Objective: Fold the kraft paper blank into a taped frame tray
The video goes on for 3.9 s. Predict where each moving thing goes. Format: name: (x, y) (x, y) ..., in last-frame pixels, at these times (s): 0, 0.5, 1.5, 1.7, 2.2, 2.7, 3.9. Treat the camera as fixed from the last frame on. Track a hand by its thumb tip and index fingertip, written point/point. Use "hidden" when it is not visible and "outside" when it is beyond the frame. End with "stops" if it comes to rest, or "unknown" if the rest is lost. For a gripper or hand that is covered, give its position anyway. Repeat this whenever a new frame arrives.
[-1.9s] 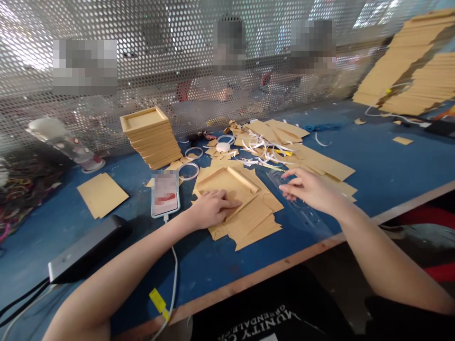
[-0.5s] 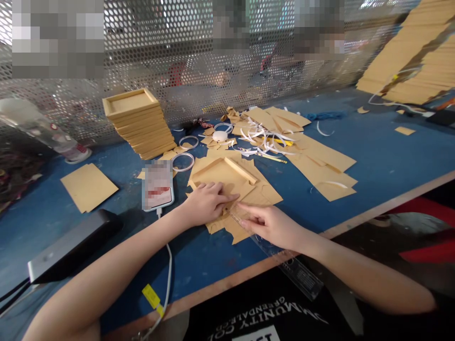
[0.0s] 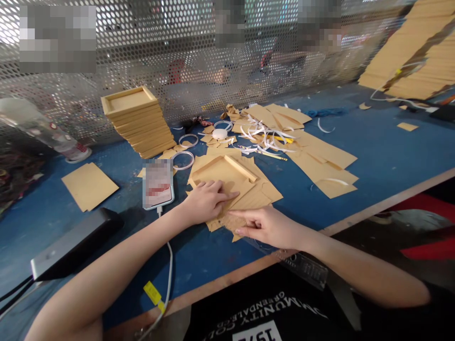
clear plastic ruler: (280, 253) (277, 249) (305, 220) (301, 205) (305, 207) stops
left hand: (224, 200)/(238, 195) (225, 202)/(237, 196) (227, 201)/(238, 195) (234, 207)/(236, 193) (229, 206)/(221, 201) (237, 212)/(227, 213) (229, 201)/(222, 206)
right hand: (240, 232)/(227, 214) (241, 224)/(229, 204) (272, 191)/(268, 179) (279, 181)/(277, 168) (239, 197)/(233, 188) (246, 201)/(246, 200) (238, 194)/(243, 194)

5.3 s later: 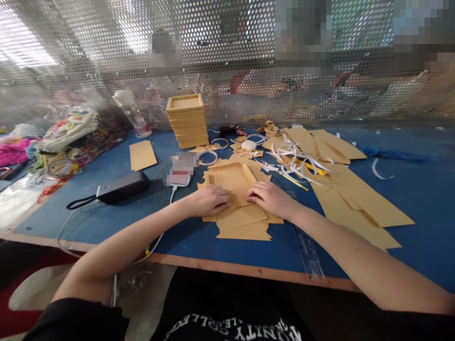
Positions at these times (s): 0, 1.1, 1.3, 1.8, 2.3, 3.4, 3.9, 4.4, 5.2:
clear plastic ruler: (304, 241) (304, 241) (309, 234) (283, 249) (276, 256) (282, 255) (262, 259) (256, 257) (272, 255)
left hand: (230, 206)/(225, 208) (227, 206)/(241, 204) (227, 206)/(241, 204) (226, 206)/(239, 204) (227, 205)/(240, 205) (227, 205)/(240, 202) (225, 204)/(234, 203) (223, 205)/(229, 206) (224, 203)/(239, 201)
right hand: (247, 198)/(249, 202) (278, 191)/(293, 198) (283, 199)/(302, 204) (246, 206)/(252, 207) (244, 209)/(250, 209) (250, 204)/(254, 202) (236, 211)/(238, 208) (230, 211)/(232, 209) (248, 207)/(250, 204)

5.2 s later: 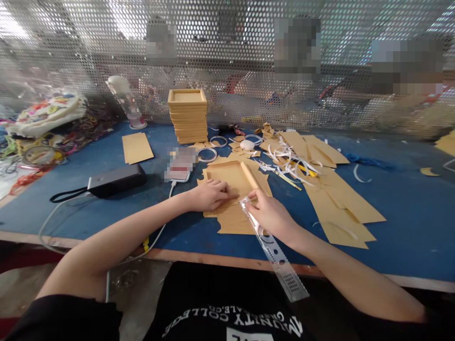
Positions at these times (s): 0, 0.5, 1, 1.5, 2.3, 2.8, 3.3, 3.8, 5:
clear plastic ruler: (272, 248) (290, 231) (293, 218) stops
left hand: (224, 200)/(238, 198) (231, 204)/(229, 197) (232, 207)/(221, 202) (233, 215)/(225, 212) (231, 207)/(225, 210) (230, 205)/(222, 209) (225, 205)/(217, 206) (224, 207)/(238, 208) (221, 208)/(237, 208)
right hand: (247, 204)/(249, 201) (275, 191)/(277, 187) (245, 201)/(242, 193) (247, 208)/(245, 212) (243, 202)/(247, 206) (243, 202)/(249, 206) (245, 201)/(250, 206) (248, 202)/(254, 206) (264, 191)/(265, 194)

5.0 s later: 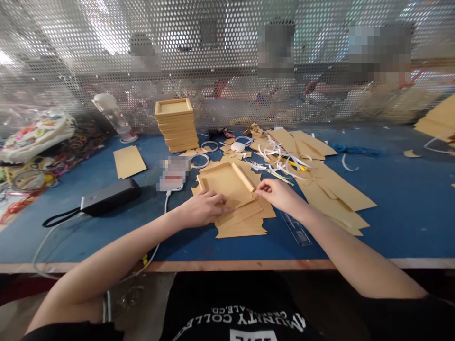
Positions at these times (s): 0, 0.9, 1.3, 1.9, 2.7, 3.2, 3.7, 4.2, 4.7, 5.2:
clear plastic ruler: (289, 217) (255, 225) (265, 221) (275, 211) (252, 246) (287, 228) (292, 210) stops
left hand: (218, 214)/(233, 212) (219, 214)/(231, 212) (220, 214)/(233, 212) (220, 211)/(230, 208) (218, 209)/(218, 210) (222, 207)/(218, 210) (229, 215)/(220, 211) (228, 214)/(219, 212) (227, 210)/(219, 214) (221, 204)/(219, 205)
right hand: (258, 191)/(260, 194) (233, 201)/(241, 203) (244, 197)/(253, 199) (255, 185)/(265, 189) (230, 213)/(247, 218) (260, 204)/(277, 211) (258, 187)/(258, 183) (245, 205)/(249, 204) (245, 204)/(246, 202) (243, 200)/(241, 198)

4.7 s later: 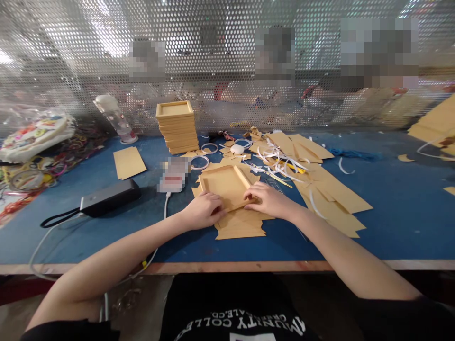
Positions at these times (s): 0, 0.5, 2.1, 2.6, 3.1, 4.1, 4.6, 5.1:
kraft paper frame tray: (225, 188) (226, 185) (227, 185) (232, 184) (234, 186) (230, 194) (237, 197) (237, 197)
thin white tape roll: (200, 162) (200, 162) (200, 162) (200, 162) (200, 162) (202, 155) (218, 180) (210, 181)
left hand: (227, 212)/(219, 215) (222, 205)/(219, 207) (223, 204)/(225, 202) (223, 207)/(224, 204) (224, 210)/(229, 205) (217, 201)/(226, 192) (217, 196)/(220, 195) (215, 197)/(217, 195)
right hand: (245, 206)/(246, 204) (243, 201)/(241, 199) (238, 201)/(237, 202) (310, 331)/(298, 339) unknown

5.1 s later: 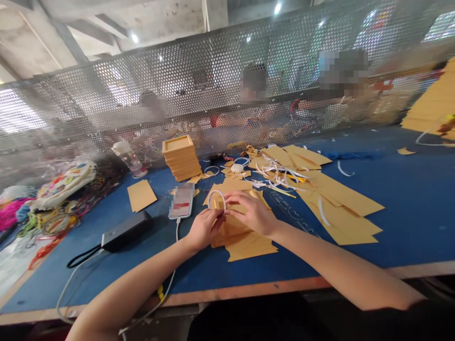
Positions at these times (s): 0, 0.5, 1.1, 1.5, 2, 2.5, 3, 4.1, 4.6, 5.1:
thin white tape roll: (216, 203) (215, 203) (212, 199) (207, 198) (206, 181) hidden hidden (204, 183) stops
strip of white double-sided tape: hidden hidden (231, 191) (228, 191) (244, 183) (231, 182) (232, 180) (233, 189) stops
left hand: (224, 217)/(226, 215) (222, 215)/(223, 214) (212, 200)/(214, 203) (208, 195)/(210, 203) (210, 184)/(213, 185) (220, 188)/(223, 188) (222, 188)/(220, 190) (220, 192)/(221, 193) (220, 193)/(221, 196) (219, 194)/(221, 197)
right hand: (227, 211)/(226, 207) (226, 207)/(223, 205) (246, 185)/(245, 187) (241, 198)/(241, 201) (255, 181)/(256, 184) (241, 179)/(242, 180) (242, 176)/(243, 177) (244, 185)/(245, 188) stops

